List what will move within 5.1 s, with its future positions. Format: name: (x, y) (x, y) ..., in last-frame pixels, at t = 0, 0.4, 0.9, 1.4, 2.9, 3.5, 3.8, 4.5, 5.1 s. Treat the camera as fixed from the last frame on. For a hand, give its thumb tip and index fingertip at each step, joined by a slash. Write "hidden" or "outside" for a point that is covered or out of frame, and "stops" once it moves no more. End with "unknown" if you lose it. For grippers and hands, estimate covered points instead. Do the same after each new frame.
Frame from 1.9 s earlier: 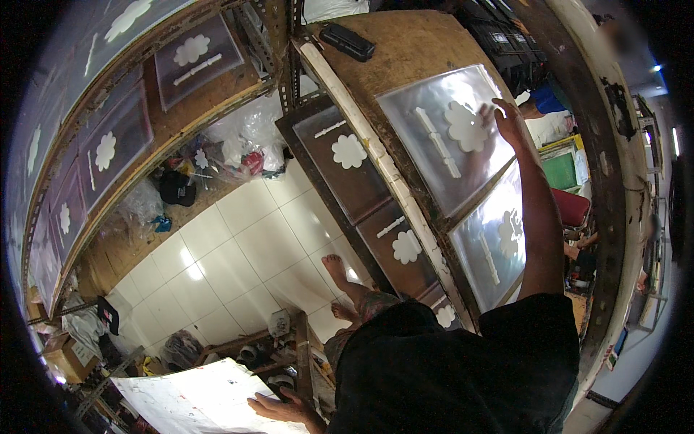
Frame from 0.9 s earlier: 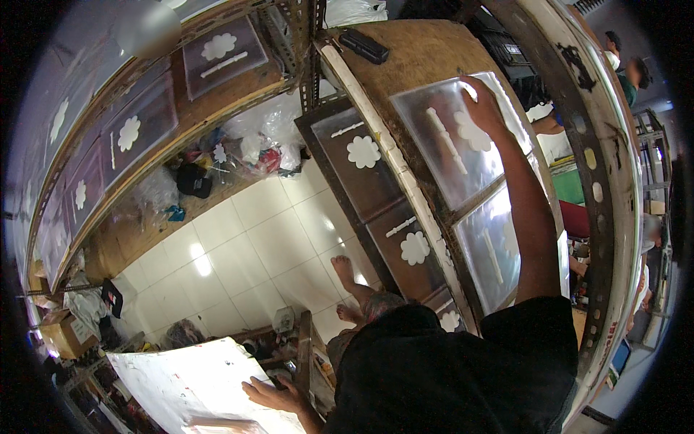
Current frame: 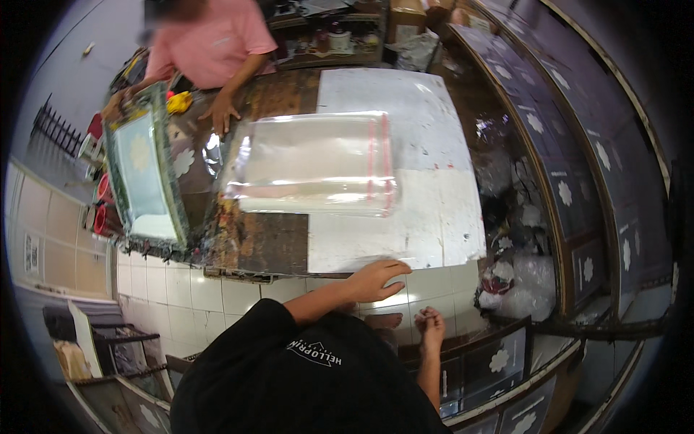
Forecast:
clear plastic bag with white flower print: (197, 161) (197, 161) (284, 164) (365, 239) (506, 330) (485, 396) (486, 401) (495, 394) (502, 387)
left hand: (398, 285)/(407, 270) (308, 268)/(307, 249) (280, 211)/(281, 183) (362, 292)/(381, 277) (407, 267)/(422, 238) unknown
right hand: (430, 312)/(427, 309) (402, 307)/(399, 305) (403, 315)/(401, 311) (438, 302)/(430, 278) (498, 361)/(510, 363) (444, 432)/(447, 430) outside (456, 425)/outside (450, 419)/(455, 418)

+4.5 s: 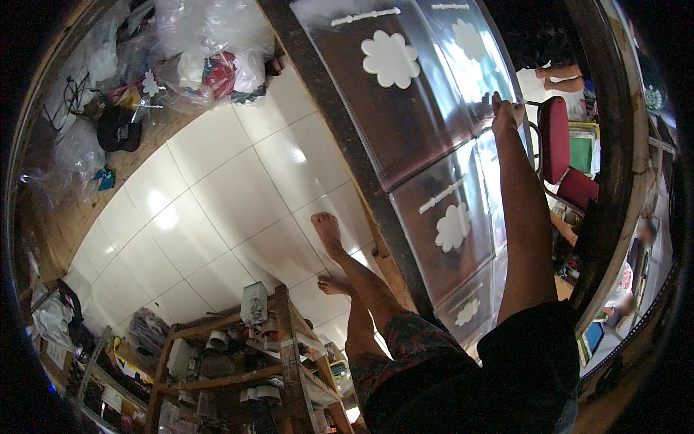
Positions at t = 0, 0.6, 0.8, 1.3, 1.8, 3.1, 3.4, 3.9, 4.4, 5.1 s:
right hand: (501, 101)/(517, 100) (494, 120)/(492, 109) (492, 120)/(492, 110) (409, 182)/(408, 166) (352, 307)/(357, 305) (338, 299)/(331, 292) (327, 361)/(318, 344) outside outside (477, 267)/(435, 224)

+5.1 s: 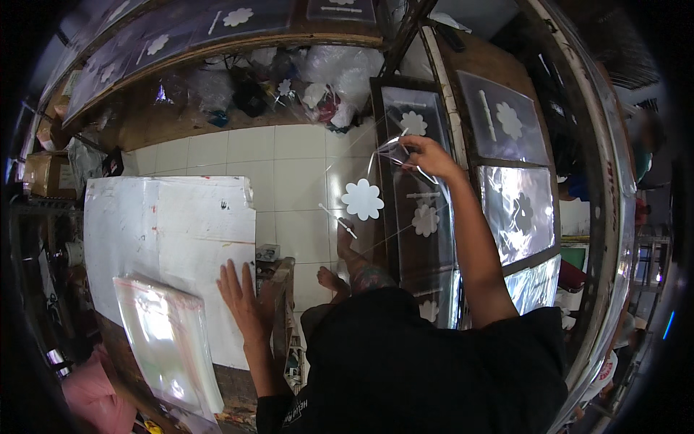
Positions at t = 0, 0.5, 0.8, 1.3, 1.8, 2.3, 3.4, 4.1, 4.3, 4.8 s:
clear plastic bag with white flower print: (375, 195) (373, 128) (402, 126) (411, 136) (413, 137) (412, 131) stops
clear plastic bag with white flower print: hidden hidden hidden hidden hidden hidden outside (181, 381) (202, 382) (287, 378)
left hand: (265, 285)/(247, 265) (260, 286)/(239, 274) (259, 290)/(234, 277) (256, 294)/(231, 279) unknown
right hand: (412, 160)/(399, 141) (403, 122)/(406, 104) (427, 144)/(444, 141) (438, 176)/(439, 179) (444, 180)/(436, 179) (423, 173)/(437, 169) (356, 232)/(353, 226) (340, 276)/(337, 269) (327, 292)/(321, 283) (314, 312)/(303, 301)

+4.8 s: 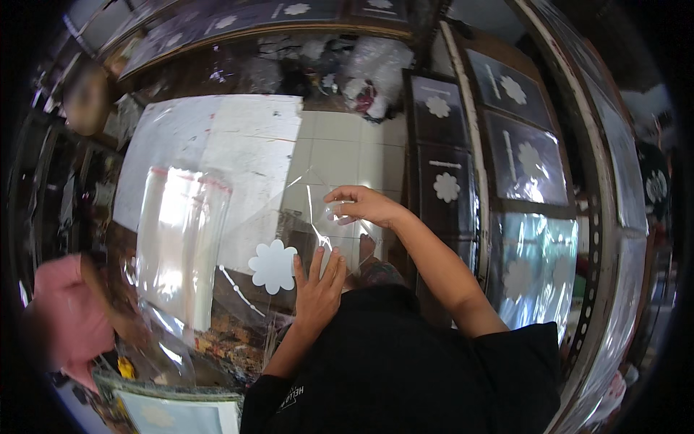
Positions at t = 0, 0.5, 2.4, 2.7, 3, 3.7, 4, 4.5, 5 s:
clear plastic bag with white flower print: (293, 256) (393, 211) (484, 197) (483, 192) (478, 189) stops
clear plastic bag with white flower print: hidden hidden hidden hidden hidden hidden (126, 372) (126, 372) (164, 305)
left hand: (339, 280)/(340, 261) (342, 279)/(337, 248) (291, 251)/(282, 226) (277, 253)/(253, 231) (279, 255)/(250, 231) (290, 258)/(275, 229) (295, 243)/(280, 223) (240, 297)/(203, 288) (229, 252)/(214, 236)
right hand: (335, 208)/(327, 202) (434, 201)/(425, 183) (509, 249)/(516, 249) (508, 245)/(517, 246) (501, 248)/(505, 243) (358, 261)/(354, 259) (363, 242)/(358, 238) (354, 225)/(351, 220) (353, 235)/(349, 231)

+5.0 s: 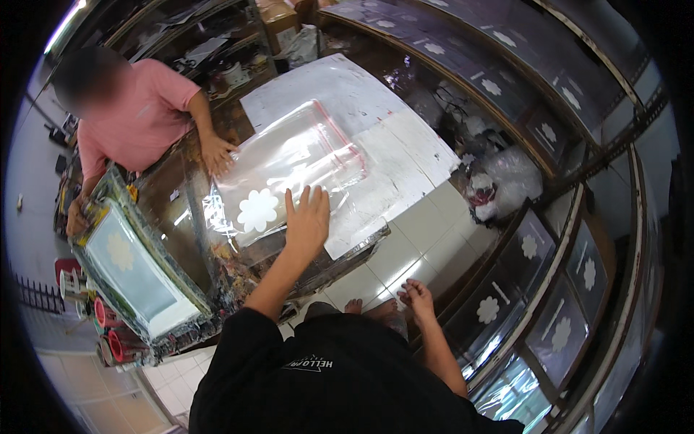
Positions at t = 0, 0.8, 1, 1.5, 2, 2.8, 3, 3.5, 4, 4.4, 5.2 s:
clear plastic bag with white flower print: (284, 203) (475, 281) (468, 297) (481, 276) (483, 312) stops
left hand: (325, 214)/(326, 194) (414, 338)/(437, 313) (393, 286)/(410, 262) (361, 258)/(372, 230) stops
right hand: (408, 285)/(406, 280) (478, 322)/(482, 306) (481, 330)/(489, 314) (486, 310)/(498, 305) (464, 347)/(469, 356) (462, 352)/(467, 358) (466, 351)/(468, 357) (451, 348)/(458, 350) (444, 342)/(454, 346) (425, 330)/(431, 327) (395, 351)/(398, 349)

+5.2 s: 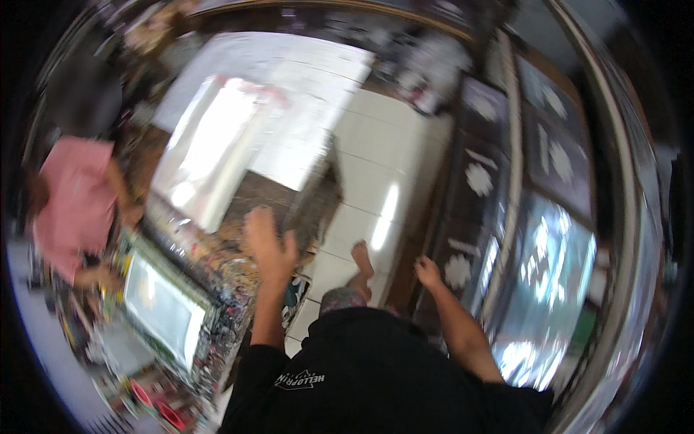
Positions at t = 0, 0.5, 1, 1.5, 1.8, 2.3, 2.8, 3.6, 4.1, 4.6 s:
clear plastic bag with white flower print: hidden (169, 260) (169, 260) (169, 260) (196, 178) (199, 187) (230, 225) (381, 273) (449, 284) (499, 300)
left hand: (289, 233)/(270, 209) (282, 265)/(255, 241) (289, 263)/(260, 239) (249, 223)/(220, 198) (229, 166)/(212, 143) (238, 181)/(230, 176) (292, 236)/(287, 212) (377, 347)/(389, 328) (316, 349)/(317, 332) (310, 351)/(311, 335)
right hand: (415, 263)/(416, 260) (394, 306)/(397, 301) (397, 284)/(397, 281) (404, 285)/(404, 283) (402, 291)/(402, 288) (400, 291)/(401, 289) (359, 249)/(357, 229) (425, 274)/(424, 252) (478, 310)/(489, 303) (494, 337)/(500, 336)

